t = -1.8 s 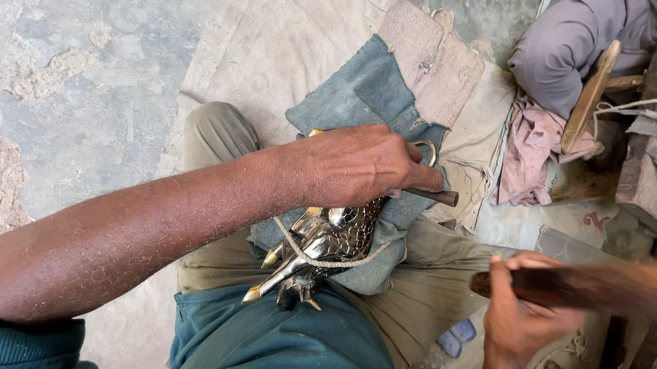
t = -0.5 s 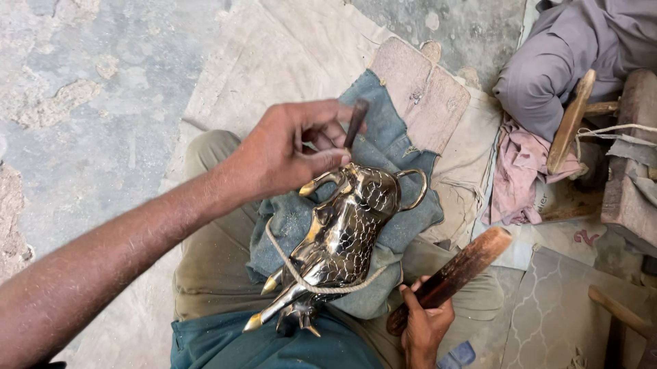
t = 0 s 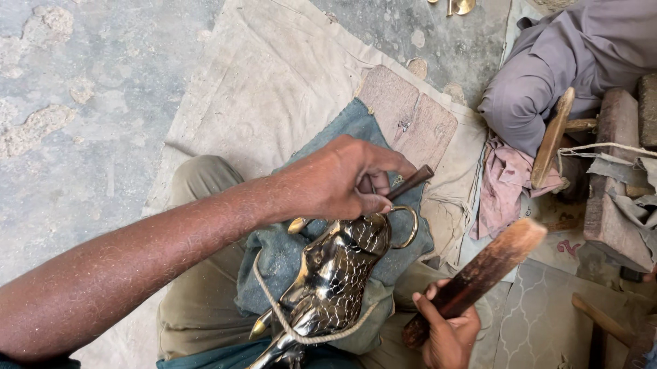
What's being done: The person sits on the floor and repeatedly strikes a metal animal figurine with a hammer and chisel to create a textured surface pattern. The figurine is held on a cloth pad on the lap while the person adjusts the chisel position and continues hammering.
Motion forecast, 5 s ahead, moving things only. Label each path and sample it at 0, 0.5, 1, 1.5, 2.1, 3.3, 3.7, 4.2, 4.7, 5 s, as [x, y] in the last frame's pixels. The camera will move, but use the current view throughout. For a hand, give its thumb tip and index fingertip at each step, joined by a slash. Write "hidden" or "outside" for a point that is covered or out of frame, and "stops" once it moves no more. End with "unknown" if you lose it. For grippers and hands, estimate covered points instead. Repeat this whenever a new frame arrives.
dark metal chisel: [406, 187] [410, 210] [411, 215] [394, 188] [374, 175] [416, 227] [414, 244] [414, 240] [415, 234] [407, 210]
wooden stick mallet: [476, 282] [550, 263] [544, 229] [526, 188] [452, 166] [529, 288] [486, 314] [536, 330] [544, 328] [541, 301]
left hand: [386, 208]/[413, 174] [391, 224]/[425, 200] [385, 229]/[424, 212] [379, 211]/[403, 178] [369, 204]/[374, 170] [405, 239]/[451, 220] [386, 246]/[416, 245] [381, 236]/[427, 239] [391, 236]/[427, 228] [397, 221]/[434, 199]
right hand: [418, 298]/[438, 283] [462, 288]/[483, 273] [469, 270]/[484, 248] [478, 249]/[485, 224] [497, 214]/[493, 181] [459, 317]/[476, 305] [438, 321]/[459, 315] [450, 330]/[466, 329] [452, 321]/[473, 313] [474, 304]/[493, 297]

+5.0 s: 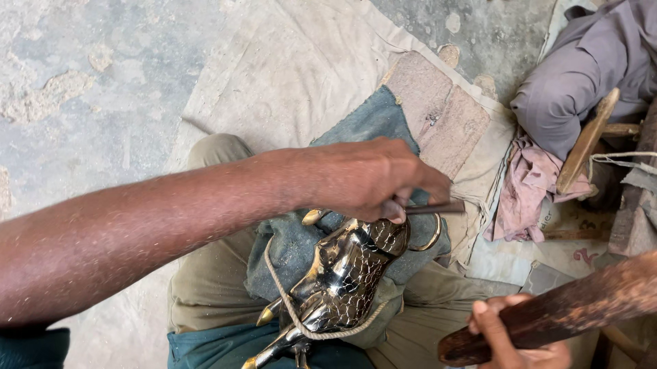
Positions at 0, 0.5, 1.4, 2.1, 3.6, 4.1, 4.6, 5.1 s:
dark metal chisel: [426, 209] [426, 197] [396, 171] [430, 205] [425, 251] [427, 195] [416, 193] [406, 202]
wooden stick mallet: [554, 313] [523, 220] [502, 168] [591, 259] [513, 340] [535, 291] [551, 247] [514, 241]
left hand: [414, 220]/[455, 200] [400, 218]/[434, 187] [387, 206]/[393, 167] [412, 222]/[443, 188] [404, 244]/[448, 255] [404, 212]/[440, 180] [395, 210]/[435, 177] [383, 211]/[411, 190]
right hand: [482, 308]/[503, 303] [510, 271]/[539, 232] [537, 223]/[528, 165] [552, 261]/[579, 224] [458, 314]/[482, 314] [472, 318]/[498, 296] [493, 284]/[523, 257] [480, 299]/[506, 266]

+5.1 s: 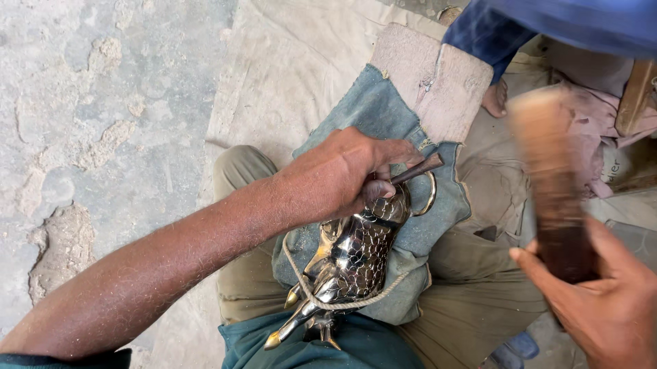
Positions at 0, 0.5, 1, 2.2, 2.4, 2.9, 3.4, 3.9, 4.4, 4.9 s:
dark metal chisel: [413, 172] [411, 189] [399, 163] [387, 157] [396, 159] [397, 169] [402, 182] [392, 175] [403, 190] [319, 124]
wooden stick mallet: [554, 195] [596, 220] [544, 201] [633, 275] [618, 251] [561, 188] [642, 193] outside [518, 238] [558, 256]
left hand: [391, 186]/[415, 159] [391, 205]/[433, 175] [383, 188]/[402, 149] [386, 183]/[390, 149] [384, 187]/[391, 151] [388, 191]/[397, 150] [388, 199]/[397, 167] [384, 198]/[391, 167] [392, 208]/[411, 182] [330, 151]/[318, 108]
right hand: [526, 264]/[550, 224] [518, 264]/[545, 234] [545, 251]/[569, 222] [585, 271]/[621, 246] [554, 270]/[590, 212] [571, 234]/[591, 207] [555, 261]/[582, 213] [561, 267]/[596, 249] [553, 269]/[591, 248] [497, 268]/[512, 265]

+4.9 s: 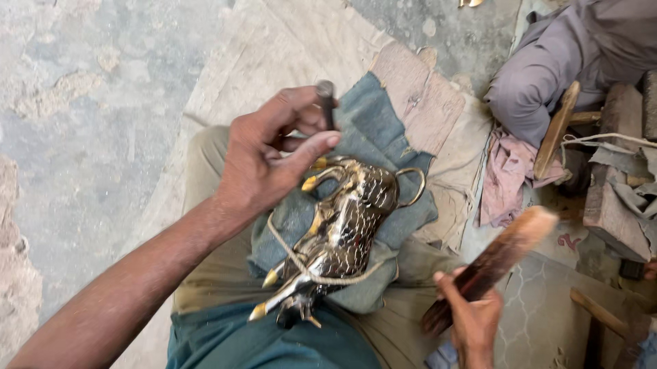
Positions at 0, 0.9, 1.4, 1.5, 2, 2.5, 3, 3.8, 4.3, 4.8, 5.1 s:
dark metal chisel: [327, 111] [410, 162] [418, 178] [421, 179] [426, 195] [423, 207] [420, 173] [415, 163] [406, 151] [422, 171] [423, 169]
wooden stick mallet: [491, 269] [551, 225] [496, 209] [555, 216] [576, 268] [602, 298] [593, 270] [556, 193] [604, 123] [615, 214] [628, 230]
left hand: [332, 139]/[330, 95] [391, 186]/[411, 153] [393, 195]/[427, 162] [398, 195]/[440, 161] [404, 212]/[450, 195] [393, 210]/[444, 206] [403, 188]/[428, 169] [399, 186]/[423, 159] [395, 178]/[408, 141] [403, 190]/[439, 164] [403, 189]/[443, 164]
right hand: [442, 277]/[453, 275] [483, 256]/[505, 240] [477, 255]/[485, 230] [480, 248]/[493, 230] [488, 288]/[507, 284] [504, 297]/[523, 290] [504, 275]/[542, 245] [518, 244]/[539, 201] [541, 203]/[560, 180] [553, 236]/[585, 215] [551, 270]/[569, 250]

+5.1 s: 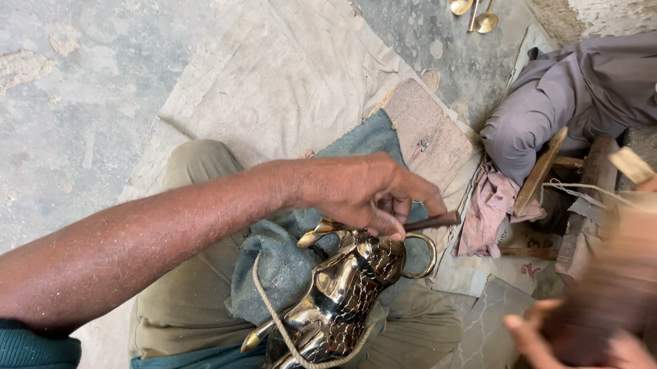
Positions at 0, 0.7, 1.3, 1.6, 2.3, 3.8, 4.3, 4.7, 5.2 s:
dark metal chisel: [425, 223] [422, 227] [418, 211] [424, 227] [361, 167] [392, 252] [387, 248] [390, 245] [390, 265]
wooden stick mallet: [601, 292] [512, 272] [572, 240] [591, 257] [472, 305] [367, 279] [414, 301] [418, 311] [424, 324]
left hand: [401, 241]/[446, 221] [400, 244]/[443, 227] [397, 233]/[429, 203] [401, 244]/[444, 223] [352, 197]/[370, 157] [372, 265]/[407, 247] [366, 247]/[388, 246] [366, 251]/[398, 241] [373, 271]/[415, 263]
right hand: [524, 318]/[544, 303] [506, 330]/[515, 299] [524, 310]/[532, 273] [529, 311]/[546, 301] [431, 321]/[443, 312] [343, 288]/[350, 278] [380, 310]/[400, 291] unknown

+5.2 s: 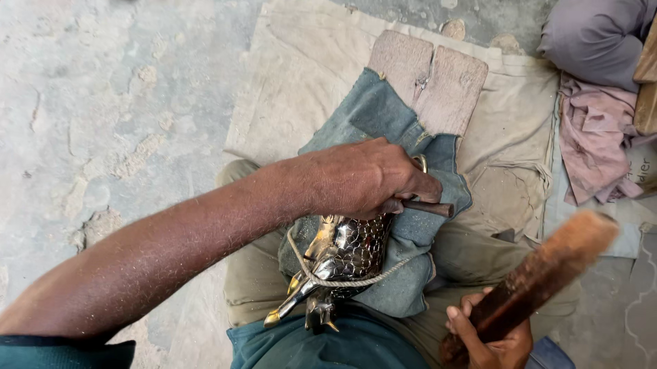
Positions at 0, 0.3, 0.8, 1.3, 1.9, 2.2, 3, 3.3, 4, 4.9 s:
dark metal chisel: [421, 206] [425, 221] [429, 240] [431, 217] [378, 179] [381, 179] [408, 183] [423, 184] [441, 217] [438, 218]
wooden stick mallet: [529, 289] [513, 300] [494, 295] [566, 318] [600, 283] [554, 200] [575, 189] [531, 217] [491, 258] [499, 272]
left hand: [405, 216]/[447, 197] [407, 228]/[454, 219] [424, 221]/[445, 235] [410, 202]/[451, 200] [384, 199]/[377, 169] [385, 199]/[381, 165] [402, 201]/[413, 166] [409, 208]/[432, 168] [424, 197]/[450, 202] [413, 196]/[466, 203]
right hand: [456, 310]/[488, 287] [448, 299]/[467, 294] [447, 284]/[461, 292] [483, 287]/[494, 295] [512, 296]/[549, 268] [606, 248]/[612, 200] [592, 251]/[590, 204] [558, 274]/[573, 234] [467, 298]/[483, 278] [466, 304]/[488, 303]

